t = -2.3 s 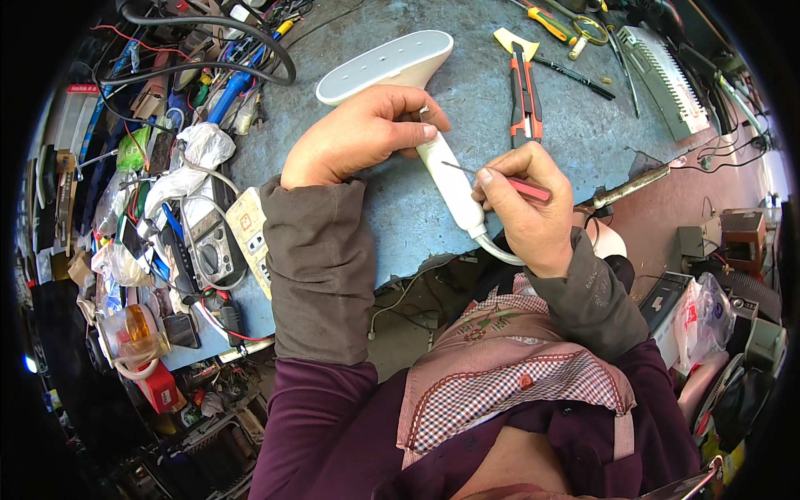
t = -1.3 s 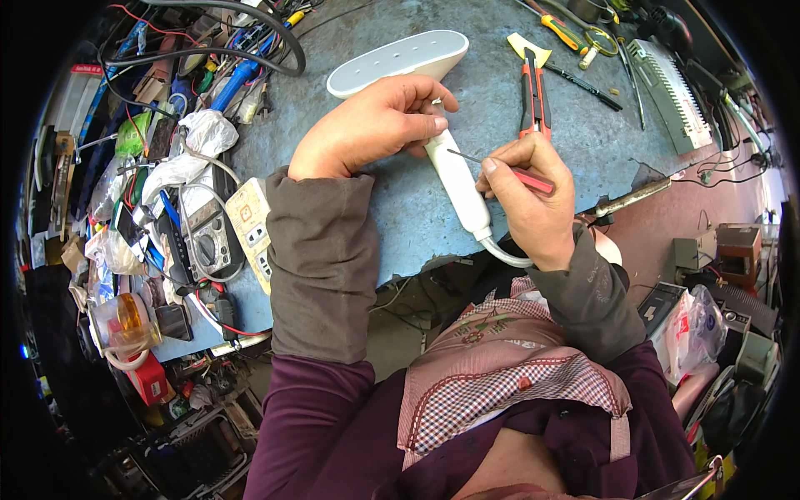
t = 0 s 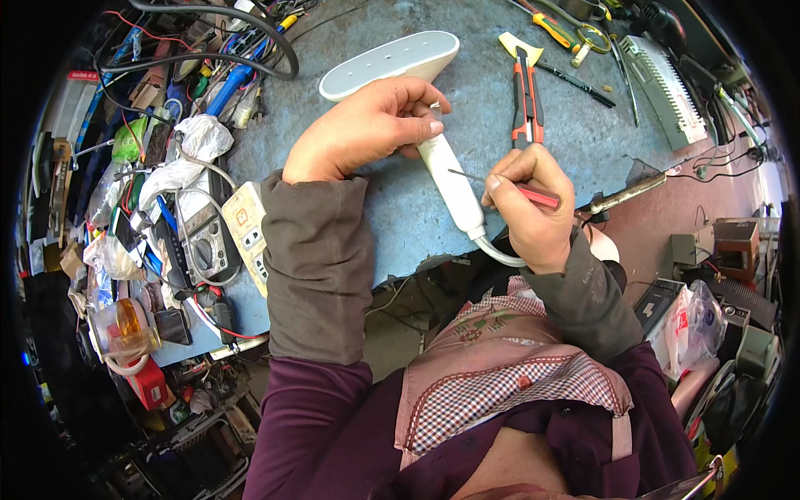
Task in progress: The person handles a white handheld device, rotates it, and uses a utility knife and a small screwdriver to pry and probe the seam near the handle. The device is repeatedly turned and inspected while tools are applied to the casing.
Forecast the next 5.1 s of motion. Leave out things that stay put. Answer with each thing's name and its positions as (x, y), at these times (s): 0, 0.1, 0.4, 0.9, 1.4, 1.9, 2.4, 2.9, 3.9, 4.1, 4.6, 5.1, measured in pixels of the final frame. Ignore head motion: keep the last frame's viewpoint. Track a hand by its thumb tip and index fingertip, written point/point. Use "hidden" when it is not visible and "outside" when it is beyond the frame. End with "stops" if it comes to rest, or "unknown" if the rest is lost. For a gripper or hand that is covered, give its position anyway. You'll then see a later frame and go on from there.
white handheld garment steamer: (424, 112) (425, 114) (426, 116) (425, 116) (425, 114) (408, 117) (402, 120) (423, 112) stops
small red-handled screwdriver: (518, 190) (522, 191) (532, 193) (545, 185) (517, 156) (511, 143) (532, 161) (541, 173) (552, 140) (505, 145) (498, 145) (496, 144)
small white plastic piece: (435, 106) (440, 113) (448, 130) (455, 156) hidden hidden hidden hidden (460, 150) stops
left hand: (443, 129)/(449, 117) (443, 132)/(448, 117) (445, 147)/(449, 120) (435, 167)/(450, 126) (442, 167)/(453, 137) (421, 175)/(434, 150) (421, 173)/(437, 148) (441, 172)/(454, 150) (452, 167)/(456, 148) stops
right hand: (489, 183)/(502, 185) (494, 183)/(508, 186) (504, 183)/(518, 186) (525, 164)/(531, 177) (486, 156)/(474, 154) (484, 141)/(474, 164) (508, 164)/(501, 159) (519, 176)/(510, 165) (525, 139)/(515, 144) (473, 155)/(469, 162) (470, 157)/(462, 160) (465, 157)/(459, 159)

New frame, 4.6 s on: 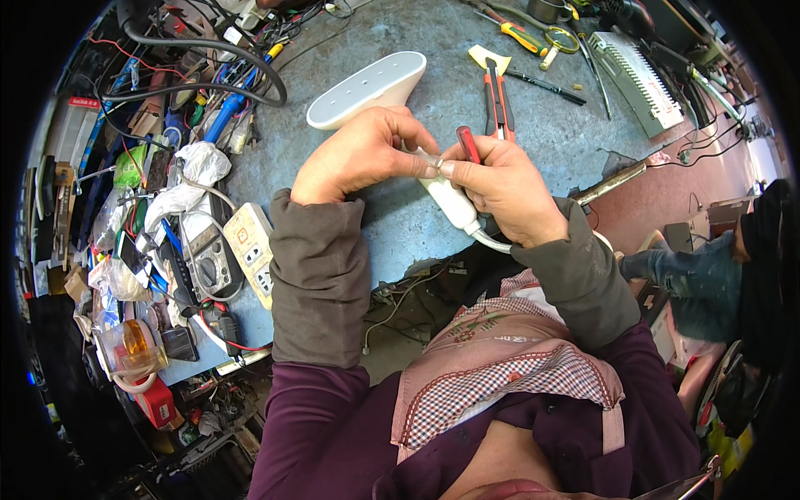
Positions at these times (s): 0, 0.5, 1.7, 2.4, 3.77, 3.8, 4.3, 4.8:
small red-handled screwdriver: (471, 152) (469, 152) (474, 143) (473, 134) (469, 156) (470, 154) (476, 144) (468, 157)
left hand: (431, 176)/(434, 157) (431, 176)/(434, 157) (436, 160)/(436, 153) (441, 160)/(443, 148) (426, 170)/(434, 154) (427, 168)/(434, 154) (429, 167)/(431, 151) (439, 162)/(438, 151)
right hand: (446, 167)/(440, 170) (441, 167)/(437, 169) (449, 154)/(439, 150) (451, 144)/(456, 145) (454, 173)/(455, 169) (453, 172)/(454, 168) (445, 170)/(451, 172) (445, 178)/(459, 166)

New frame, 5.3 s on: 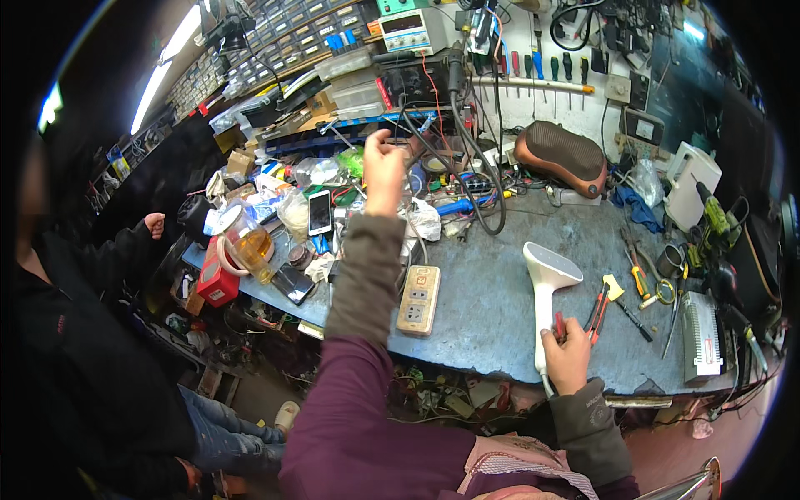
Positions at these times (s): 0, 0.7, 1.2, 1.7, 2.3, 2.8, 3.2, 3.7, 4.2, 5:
white handheld garment steamer: (544, 294) (541, 298) (539, 293) (534, 291) (534, 291) (534, 289) (533, 288) (537, 290) (540, 290) (545, 274)
small red-handled screwdriver: (560, 330) (554, 335) (552, 330) (549, 327) (548, 323) (548, 318) (546, 314) (549, 311) (553, 310) (571, 297)
small clear plastic packet: hidden hidden hidden hidden (348, 105) (320, 136) (306, 154) (403, 212) hidden hidden
left hand: (398, 152)/(388, 134) (394, 110)/(382, 110) (386, 106)/(381, 101) (385, 107)/(380, 105) (354, 111)/(350, 115) (325, 145)/(319, 147) (300, 151)/(299, 153) (404, 205)/(403, 202) (490, 204)/(482, 200) (551, 265)/(550, 255)
right hand: (543, 333)/(556, 335) (540, 340)/(552, 338) (538, 340)/(550, 336) (535, 340)/(547, 335) (533, 334)/(547, 331) (536, 325)/(550, 323) (535, 320)/(550, 319) (536, 318)/(550, 317) (547, 314)/(555, 315) (566, 303)/(579, 287)

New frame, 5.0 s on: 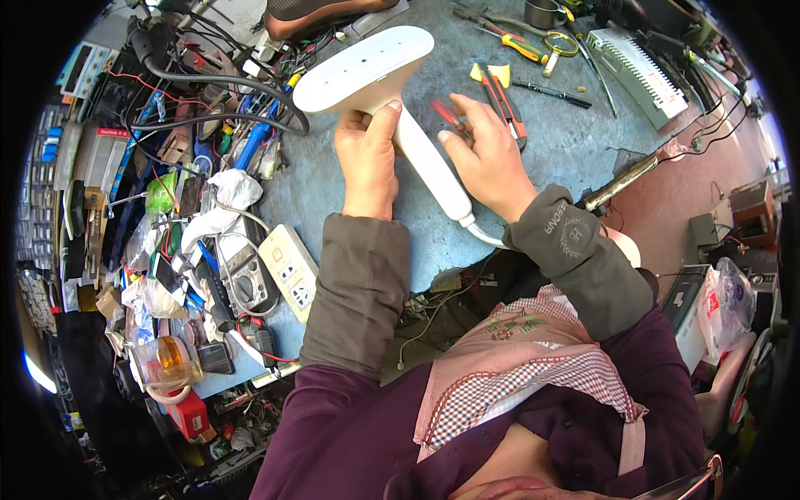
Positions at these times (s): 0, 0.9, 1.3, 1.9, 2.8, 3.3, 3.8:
small red-handled screwdriver: (451, 120) (408, 98) hidden hidden hidden hidden hidden
left hand: (394, 103)/(385, 94) (390, 115)/(379, 89) (415, 149)/(403, 87) (415, 148)/(411, 94) (418, 147)/(407, 92) (418, 152)/(409, 94) (421, 152)/(414, 97)
right hand: (451, 130)/(451, 102) (435, 191)/(421, 150) (440, 192)/(426, 147) stops

